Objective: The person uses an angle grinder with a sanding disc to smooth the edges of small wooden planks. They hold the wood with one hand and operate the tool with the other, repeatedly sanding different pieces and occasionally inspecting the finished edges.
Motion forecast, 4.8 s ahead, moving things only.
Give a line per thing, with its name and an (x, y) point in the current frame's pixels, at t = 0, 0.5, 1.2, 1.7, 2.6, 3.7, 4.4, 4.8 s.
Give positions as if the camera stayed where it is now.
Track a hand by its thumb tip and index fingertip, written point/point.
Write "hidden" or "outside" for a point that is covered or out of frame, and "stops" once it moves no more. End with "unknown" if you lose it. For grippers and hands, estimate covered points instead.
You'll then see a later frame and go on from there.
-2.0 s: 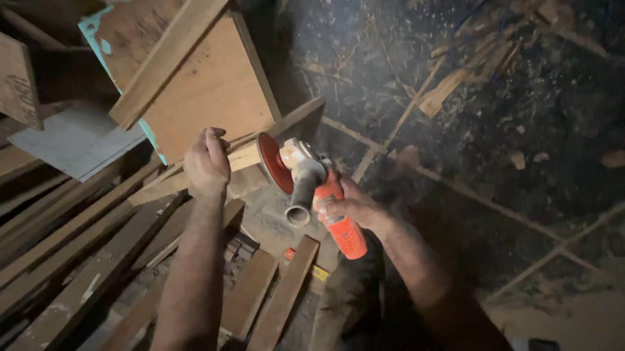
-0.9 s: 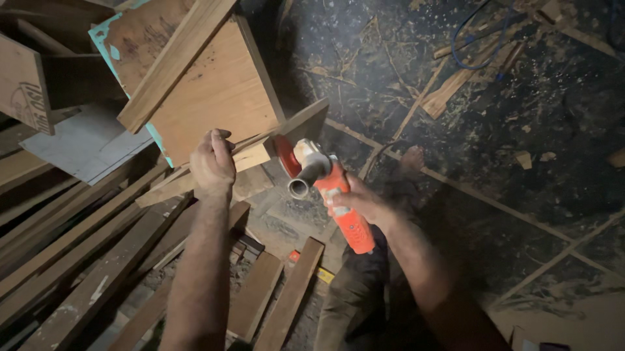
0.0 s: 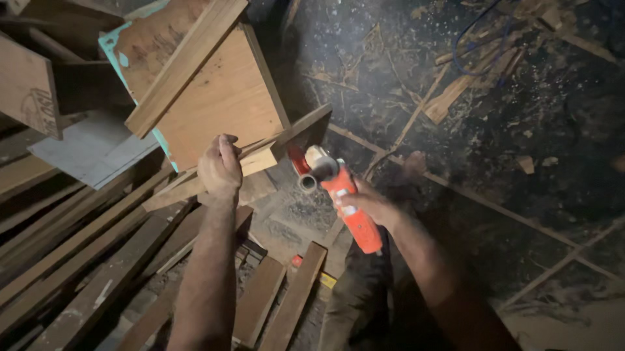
orange angle grinder: (340, 191) (335, 200) (355, 182) (367, 96) outside outside outside outside
left hand: (222, 135)/(234, 137) (223, 135)/(234, 137) (224, 133)/(234, 133) (234, 131)/(238, 136) (242, 142)/(240, 137) (242, 142)/(239, 141) (241, 142)/(239, 140) (247, 144)/(245, 142)
right hand: (339, 200)/(330, 177) (337, 214)/(330, 193) (354, 188)/(344, 181) (371, 104)/(354, 114) outside outside/(255, 4) outside outside/(263, 19)

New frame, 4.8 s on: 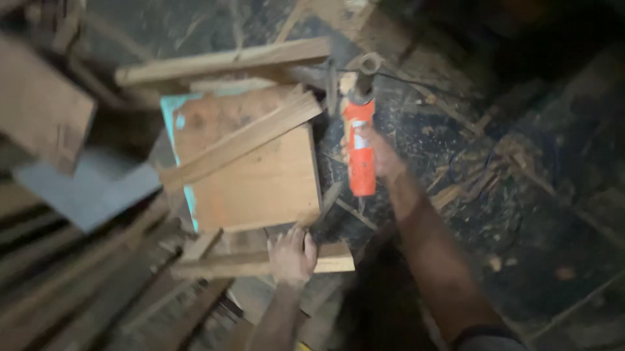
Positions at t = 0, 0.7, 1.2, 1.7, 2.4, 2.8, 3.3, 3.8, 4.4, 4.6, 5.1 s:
orange angle grinder: (358, 123) (349, 128) (350, 122) (357, 123) (390, 162) (443, 242) (472, 257) (477, 198) (406, 153) (381, 166) (312, 183)
flat wooden plank: (242, 141) (242, 141) (242, 141) (242, 141) (242, 141) (242, 141) (242, 141) (242, 141) (242, 141) (227, 134) (117, 187)
left hand: (308, 236)/(304, 232) (303, 239)/(303, 233) (304, 237)/(300, 239) (305, 240)/(302, 240) (310, 238)/(306, 240) (385, 322)/(387, 298) (418, 340)/(421, 307) (446, 285)/(434, 227) (233, 163)/(221, 146) (218, 149)/(201, 125) (116, 190)/(106, 185)
right hand: (359, 127)/(344, 141) (359, 131)/(350, 124) (356, 125)/(347, 124) (362, 126)/(351, 123) (395, 166)/(376, 176) (454, 256)/(429, 245) (480, 269)/(456, 260) (488, 227)/(454, 201) (380, 181)/(387, 157) (366, 186)/(367, 160) (311, 198)/(309, 176)

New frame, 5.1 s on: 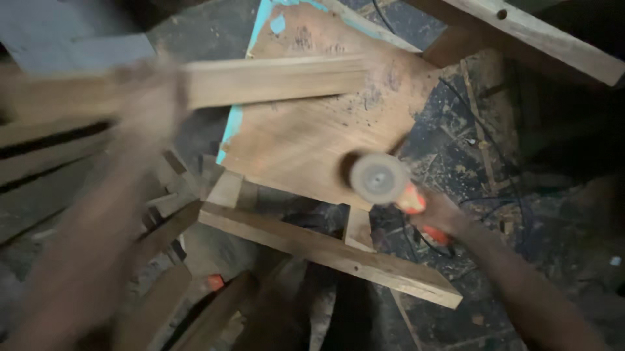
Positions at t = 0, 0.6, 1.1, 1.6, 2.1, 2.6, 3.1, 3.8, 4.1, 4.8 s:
orange angle grinder: (402, 196) (308, 130) (307, 125) stops
flat wooden plank: (181, 85) (109, 257) (212, 251) (402, 288) (494, 265) (481, 177) (469, 168) (459, 175) (453, 184) (460, 189)
left hand: (182, 92)/(170, 76) (99, 318)/(24, 304) (192, 304)/(146, 283) (416, 333)/(466, 336) (396, 236)/(380, 221) (394, 228)/(383, 218) (393, 229)/(383, 221) (396, 231)/(388, 226) (407, 238)/(398, 231) (402, 239)/(394, 233)
right hand: (412, 221)/(408, 190) (315, 153)/(315, 126) (388, 128)/(377, 128) outside/(441, 337) outside/(499, 317) (500, 227)/(487, 203) (497, 214)/(492, 187) (486, 220)/(491, 191) (489, 221)/(487, 194) (497, 222)/(506, 191)

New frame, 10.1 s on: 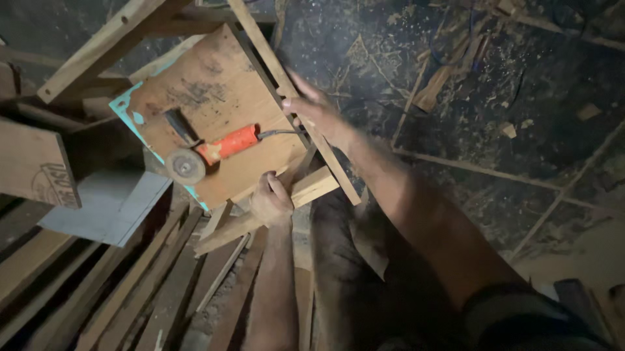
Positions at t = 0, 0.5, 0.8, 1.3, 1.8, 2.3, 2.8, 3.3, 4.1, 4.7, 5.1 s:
orange angle grinder: (212, 153) (212, 153) (212, 153) (212, 153) (210, 138) (251, 115) (416, 113) (440, 171) (412, 201) (386, 196) (383, 194)
flat wooden plank: (289, 93) (288, 84) (358, 92) (246, 79) (217, 75) stops
left hand: (271, 173)/(275, 169) (273, 174)/(276, 171) (271, 169)/(273, 176) (259, 164)/(252, 160) (279, 159)/(271, 157) (259, 162)/(256, 163) (331, 186)/(315, 173) (445, 238)/(425, 221) (410, 276)/(419, 256) (273, 149)/(266, 145) (275, 148)/(270, 146)
right hand: (287, 101)/(287, 66) (290, 101)/(291, 70) (366, 122)/(361, 92) (244, 96)/(225, 76) (211, 144)/(180, 129) (249, 135)/(235, 118) (419, 158)/(392, 143) (459, 196)/(436, 183) (414, 211)/(406, 202) (385, 205)/(378, 200) (374, 209)/(366, 208)

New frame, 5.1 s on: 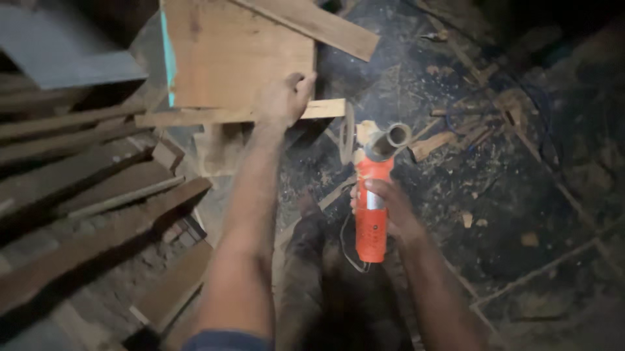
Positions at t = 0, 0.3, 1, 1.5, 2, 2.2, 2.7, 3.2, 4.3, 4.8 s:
orange angle grinder: (372, 185) (367, 180) (366, 182) (364, 178) (366, 178) (372, 182) (364, 180) (361, 176) (365, 178) (369, 185)
right hand: (367, 182)/(357, 181) (365, 179)/(354, 182) (364, 180)/(353, 182) (362, 179)/(352, 175) (359, 175)/(354, 169) (368, 182)/(362, 178) (356, 187)/(350, 176) (353, 184)/(347, 173) (361, 181)/(353, 175) (364, 188)/(355, 181)

